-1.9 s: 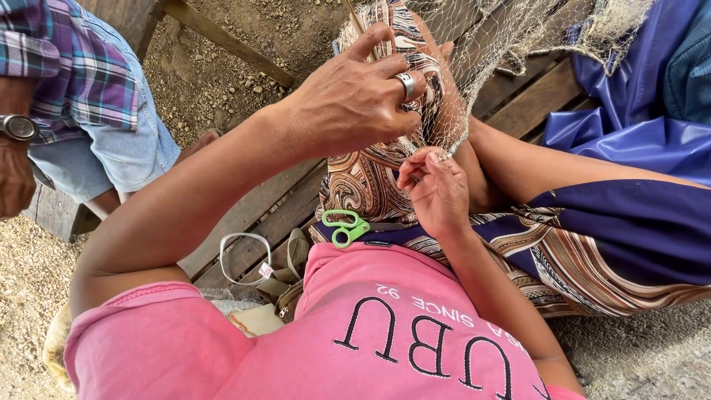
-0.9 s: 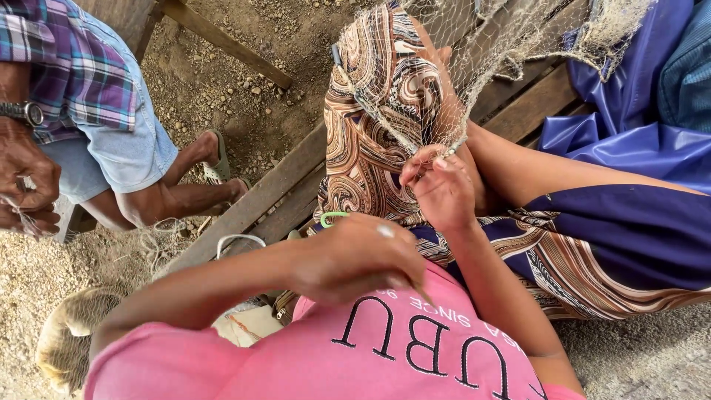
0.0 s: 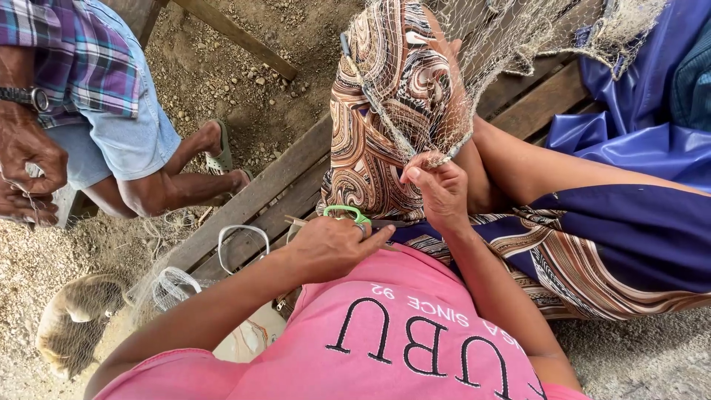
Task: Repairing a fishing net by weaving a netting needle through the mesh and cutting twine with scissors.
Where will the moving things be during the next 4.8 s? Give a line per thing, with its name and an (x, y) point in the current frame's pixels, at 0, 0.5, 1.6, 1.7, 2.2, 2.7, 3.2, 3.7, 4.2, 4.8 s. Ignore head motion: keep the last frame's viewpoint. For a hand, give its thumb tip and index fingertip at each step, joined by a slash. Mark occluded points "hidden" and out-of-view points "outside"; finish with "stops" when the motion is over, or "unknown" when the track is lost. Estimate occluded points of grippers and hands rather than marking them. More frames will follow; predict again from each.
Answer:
wooden netting needle: (337, 232) (340, 229) (423, 50) (426, 41) (440, 49) (507, 279) (550, 316) (546, 314) (547, 312) (387, 139)
pale fishing net with weighted rope edge: (487, 64) (485, 64) (508, 65) (510, 65) (511, 66) (500, 69) stops
left hand: (363, 242)/(388, 225) (374, 241)/(394, 225) (444, 114)/(434, 110) (454, 111)/(439, 110) (459, 119)/(457, 129) (522, 331)/(543, 335) (546, 318)/(596, 345) (549, 323)/(592, 346) (553, 323)/(597, 345) (408, 140)/(426, 137)
right hand: (409, 170)/(410, 169) (417, 164)/(423, 162) (462, 151)/(460, 148) (461, 152)/(459, 149) (452, 157)/(453, 156) (455, 162)/(455, 152) (458, 159)/(460, 151) (452, 164)/(459, 156) (456, 164)/(459, 160) (440, 166)/(442, 176)

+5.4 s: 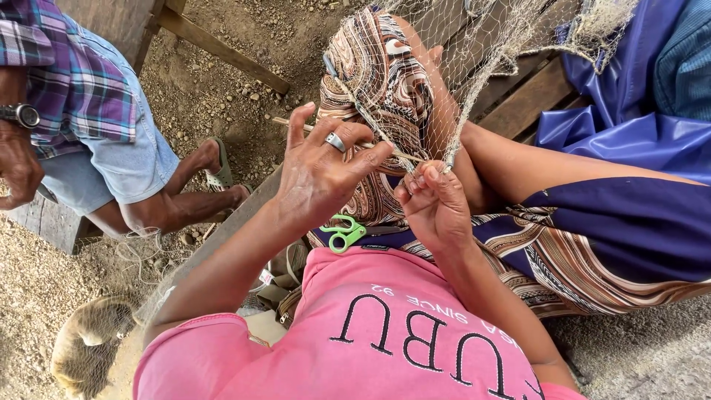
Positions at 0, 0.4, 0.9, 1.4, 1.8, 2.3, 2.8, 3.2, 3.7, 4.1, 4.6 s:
wooden netting needle: (349, 140) (353, 141) (369, 131) (416, 148) (423, 151) (528, 211) (349, 59) (356, 77) (336, 149) (324, 193) (312, 237)
pale fishing net with weighted rope edge: (475, 67) (477, 68) (480, 66) (481, 64) (477, 62) (479, 63) (473, 64) (469, 63) (459, 66) stops
left hand: (351, 144)/(386, 144) (354, 144)/(393, 145) (378, 135)/(400, 144) (428, 166)/(458, 164) (448, 165)/(449, 157) (540, 218)/(564, 216) (402, 118)/(398, 136) (403, 155)/(405, 171) (333, 289)/(353, 299) (335, 233)/(345, 213) (340, 243)/(361, 228)
right hand: (427, 170)/(428, 178) (426, 172)/(429, 181) (426, 177)/(429, 184) (435, 158)/(440, 172) (430, 163)/(430, 171) (421, 163)/(426, 163) (417, 165)/(423, 162) (420, 168)/(423, 162) (401, 171)/(405, 169) (387, 178)/(389, 173) (387, 179)/(384, 180)

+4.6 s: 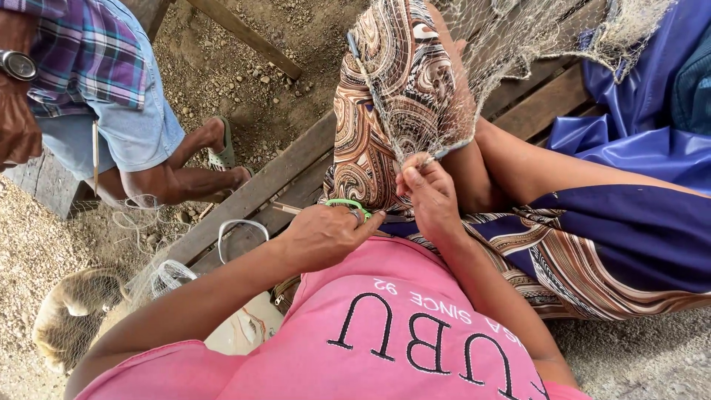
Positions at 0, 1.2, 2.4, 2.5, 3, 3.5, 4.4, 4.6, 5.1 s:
wooden netting needle: (328, 220) (399, 211) (374, 163) (375, 166) (386, 168) (390, 169) (437, 20) (412, 21) (441, 65)
pale fishing net with weighted rope edge: (490, 63) (495, 64) (502, 67) (500, 67) (502, 67) stops
left hand: (355, 229)/(377, 215) (430, 226)/(450, 205) (405, 161)/(423, 152) (397, 163)/(417, 158) (408, 167)/(426, 159) (407, 167)/(427, 159) (426, 64)/(446, 45) (402, 57)/(417, 41) (432, 96)/(449, 76)
right hand: (408, 169)/(405, 170) (464, 150)/(450, 147) (469, 155)/(453, 142) (467, 155)/(453, 143) (466, 156)/(450, 145) (465, 157)/(447, 147) (452, 162)/(448, 155) (451, 164)/(446, 159) (444, 167)/(449, 165)

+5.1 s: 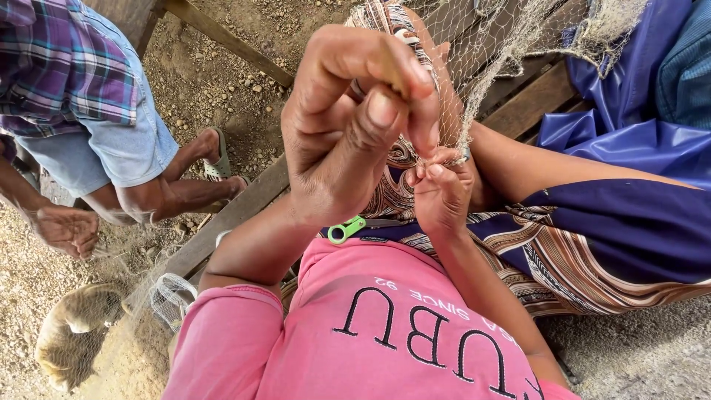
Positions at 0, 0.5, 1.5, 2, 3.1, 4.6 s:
wooden netting needle: (396, 72) (366, 24) (534, 309) (359, 119) (465, 190) (503, 333)
left hand: (387, 103)/(407, 82) (349, 55)/(361, 28) (559, 332)/(564, 335) (407, 121)/(431, 108) (475, 205)/(492, 193) (520, 380)/(562, 393)
right hand: (431, 168)/(436, 165) (429, 169)/(433, 169) (444, 163)/(458, 150) (457, 152)/(449, 154) (456, 154)/(448, 150) (444, 169)/(435, 163)

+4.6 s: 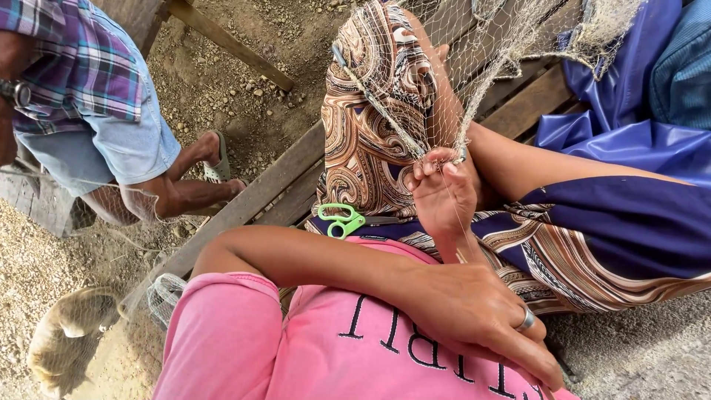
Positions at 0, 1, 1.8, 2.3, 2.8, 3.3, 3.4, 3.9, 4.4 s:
wooden netting needle: (502, 328) (524, 335) (456, 141) (422, 44) stops
green-handled scissors: (358, 221) (358, 221) (358, 221) (358, 221) (357, 218) (378, 163) (386, 149) (402, 124) (406, 126)
left hand: (519, 374)/(561, 386) (519, 338)/(548, 346) (443, 35)/(447, 1) (388, 164)/(383, 166) (332, 230)/(333, 231) (354, 185)/(357, 171) (363, 169)/(362, 154) (380, 142)/(375, 129) (386, 142)/(379, 131)
right hand: (443, 168)/(434, 162) (449, 148)/(447, 155) (462, 126)/(460, 126) (461, 132)/(452, 130) (455, 132)/(448, 128) (457, 134)/(450, 129) (459, 135)/(451, 128) stops

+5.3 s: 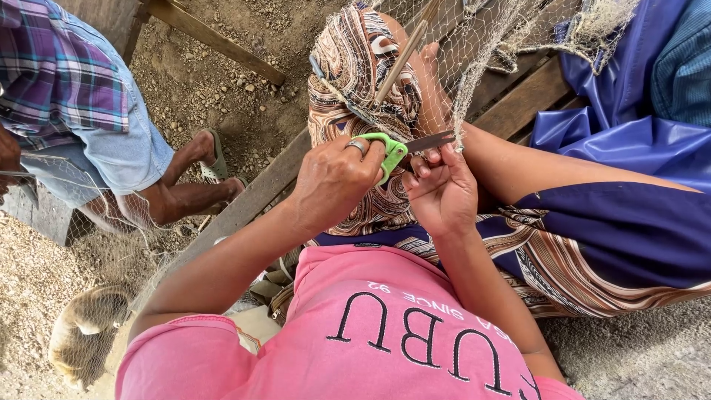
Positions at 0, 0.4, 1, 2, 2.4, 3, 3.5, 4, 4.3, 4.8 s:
wooden netting needle: (405, 54) (405, 54) (405, 54) (381, 28) (254, 85) (306, 113) (295, 138) (298, 143) (302, 150) (340, 147)
green-handled scissors: (401, 149) (399, 152) (364, 232) stops
pale fishing net with weighted rope edge: (469, 62) (467, 62) (461, 60) (465, 43) (460, 46) (453, 53) (470, 70) (496, 76) (516, 75) (588, 109)
left hand: (383, 160)/(377, 151) (374, 169)/(371, 163) (341, 243)/(343, 245) (395, 31)/outside (286, 43)/(295, 39) (320, 92)/(327, 101) (284, 100)/(295, 113) (301, 107)/(304, 117) (308, 123)/(309, 126) (363, 167)/(355, 161)
right hand: (446, 146)/(443, 153) (444, 146)/(439, 148) (447, 132)/(438, 130) (422, 147)/(423, 138) (425, 151)/(426, 145) (443, 159)/(427, 144) (522, 138)/(506, 135) (571, 153)/(561, 149) (643, 174)/(639, 166) outside

